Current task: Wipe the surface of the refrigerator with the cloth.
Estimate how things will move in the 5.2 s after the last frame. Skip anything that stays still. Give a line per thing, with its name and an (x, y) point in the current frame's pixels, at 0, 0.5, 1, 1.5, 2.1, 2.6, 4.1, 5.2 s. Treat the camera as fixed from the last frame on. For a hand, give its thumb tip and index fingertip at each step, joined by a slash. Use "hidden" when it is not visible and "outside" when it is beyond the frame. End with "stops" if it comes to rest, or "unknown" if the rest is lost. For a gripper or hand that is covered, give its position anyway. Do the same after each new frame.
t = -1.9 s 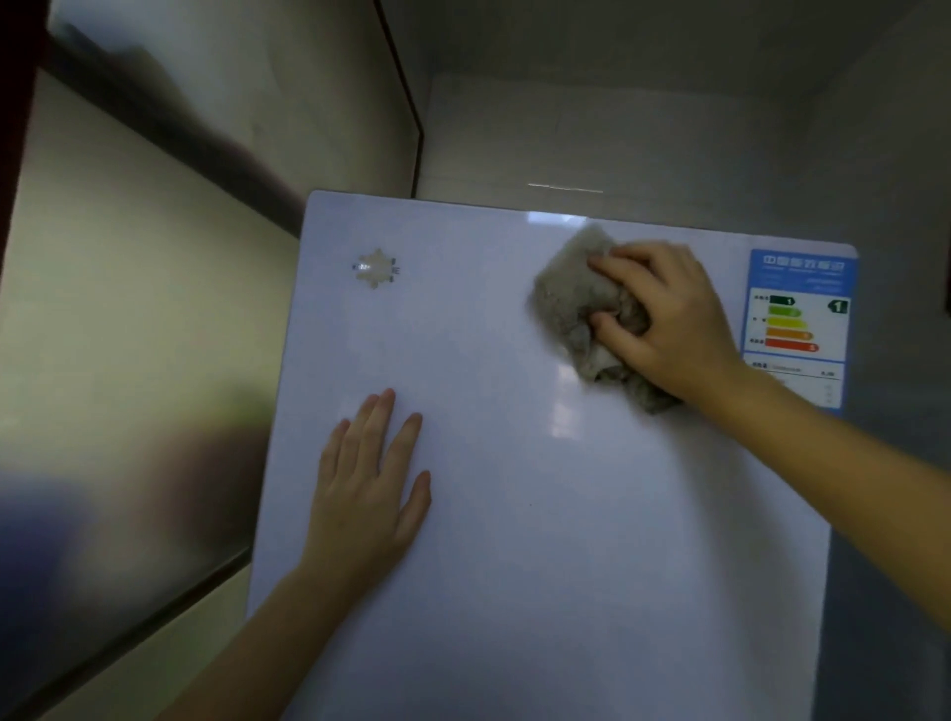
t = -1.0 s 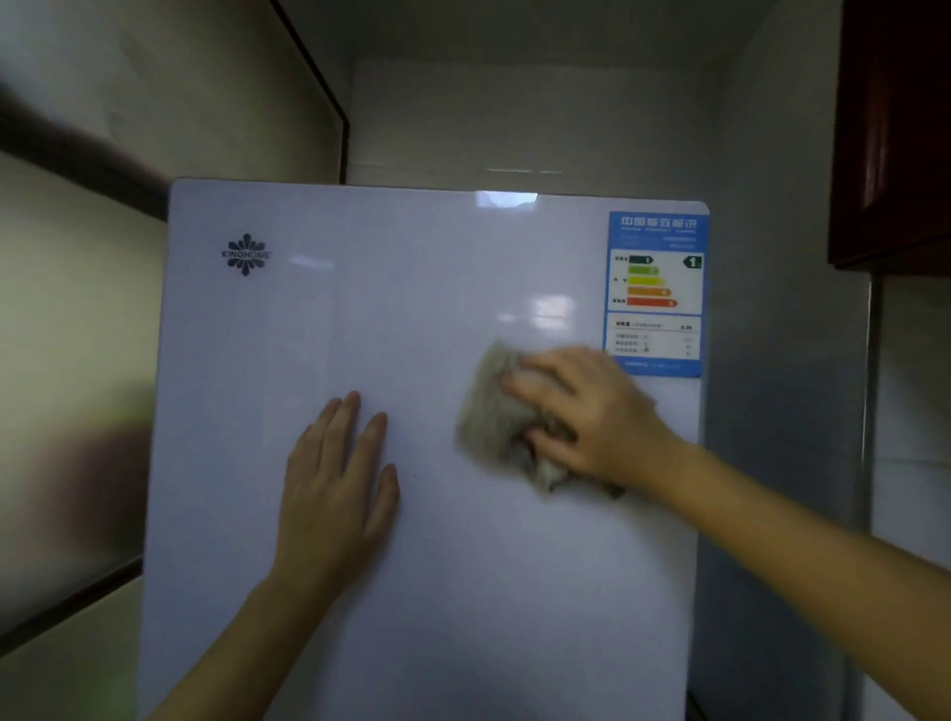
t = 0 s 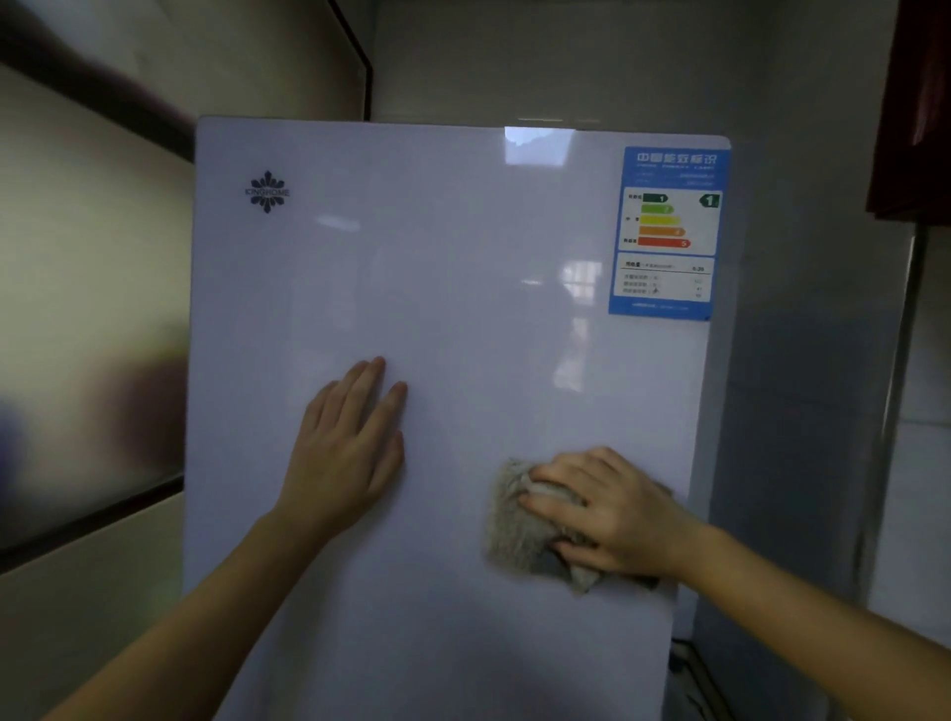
gray cleaning cloth: (550, 525) (462, 362) (389, 345) (358, 463) (286, 538) (262, 330) (486, 447) outside
left hand: (392, 431)/(389, 382) (280, 431)/(270, 397) (279, 451)/(271, 405) (272, 454)/(269, 407) (226, 523)/(224, 476) (219, 537)/(222, 488) (285, 530)/(284, 483) (344, 573)/(333, 518)
right hand: (546, 530)/(526, 486) (464, 365)/(457, 315) (393, 342)/(389, 297) (361, 460)/(353, 423) (280, 539)/(269, 508) (264, 330)/(262, 283) (494, 445)/(494, 397) outside/(550, 692)

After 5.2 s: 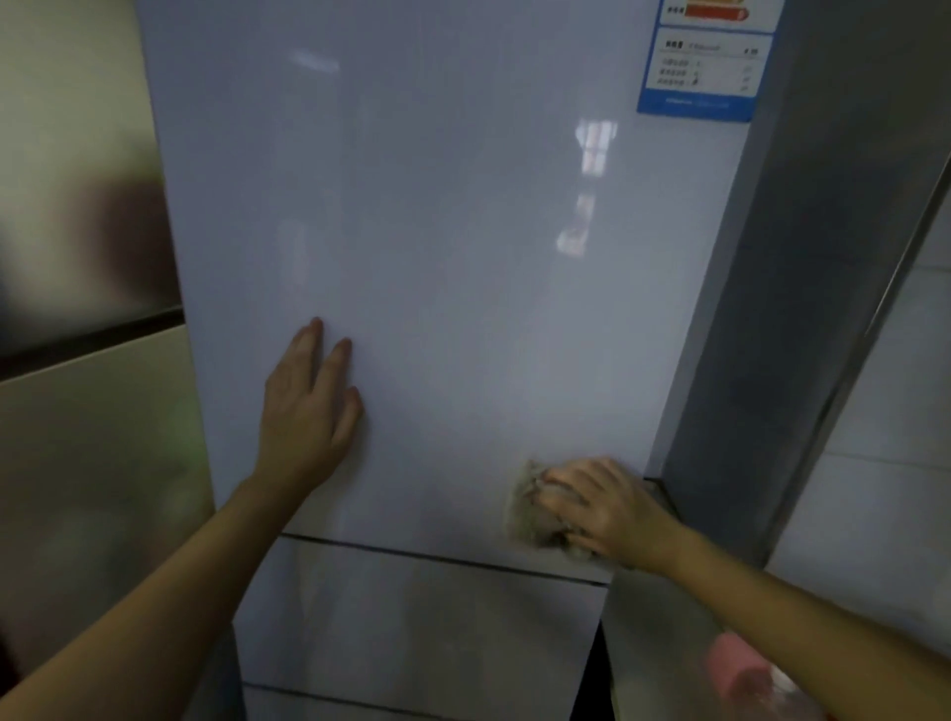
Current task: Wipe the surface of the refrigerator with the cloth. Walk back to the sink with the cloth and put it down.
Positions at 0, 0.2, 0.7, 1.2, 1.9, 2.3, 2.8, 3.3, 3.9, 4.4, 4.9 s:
gray cleaning cloth: (553, 513) (558, 545) (462, 502) (407, 413) (309, 395) (306, 522) (235, 373) (278, 495) (369, 660) outside outside
left hand: (352, 388)/(337, 341) (347, 415)/(336, 369) (298, 440)/(292, 396) (283, 454)/(282, 410) (238, 474)/(239, 436) (237, 475)/(236, 434) (230, 474)/(233, 435) (217, 485)/(222, 441) (218, 540)/(224, 512) outside outside
right hand: (561, 525)/(540, 488) (560, 553)/(537, 525) (471, 509)/(465, 469) (408, 412)/(412, 371) (313, 395)/(306, 352) (312, 509)/(297, 487) (236, 375)/(223, 330) (280, 492)/(263, 467) (360, 635)/(364, 595) outside outside

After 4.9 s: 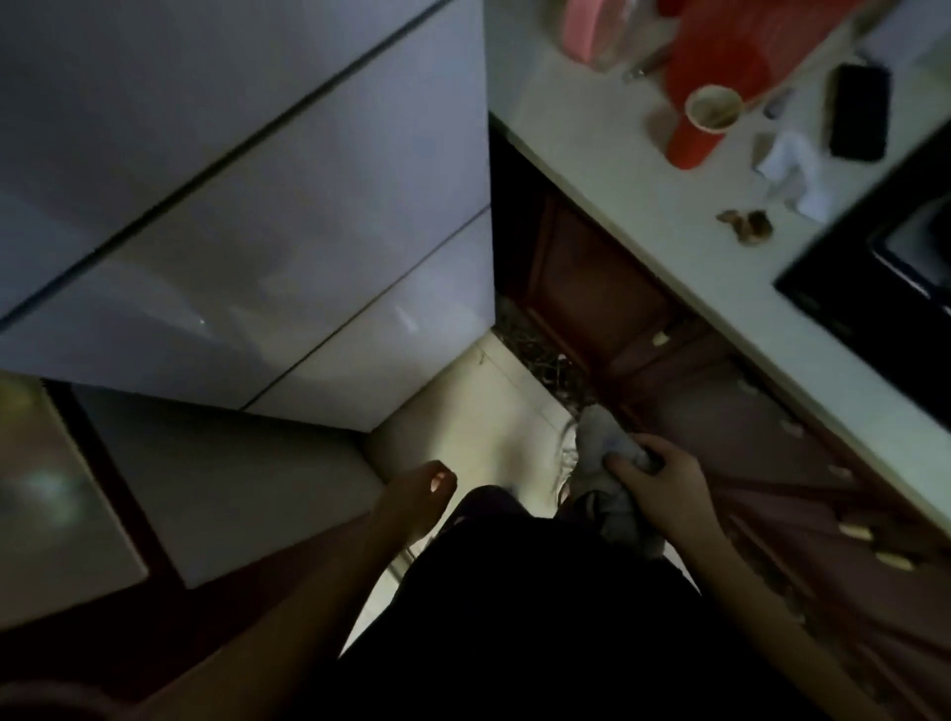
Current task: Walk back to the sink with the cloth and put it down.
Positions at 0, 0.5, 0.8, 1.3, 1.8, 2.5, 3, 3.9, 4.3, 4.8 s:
gray cleaning cloth: (609, 479) (731, 683) outside outside outside outside outside outside outside outside
left hand: (451, 478)/(448, 496) (501, 519)/(493, 536) (672, 608)/(640, 608) (877, 671)/(861, 668) outside outside outside outside outside outside
right hand: (605, 459)/(614, 448) (738, 657)/(753, 647) outside outside outside outside outside outside outside outside

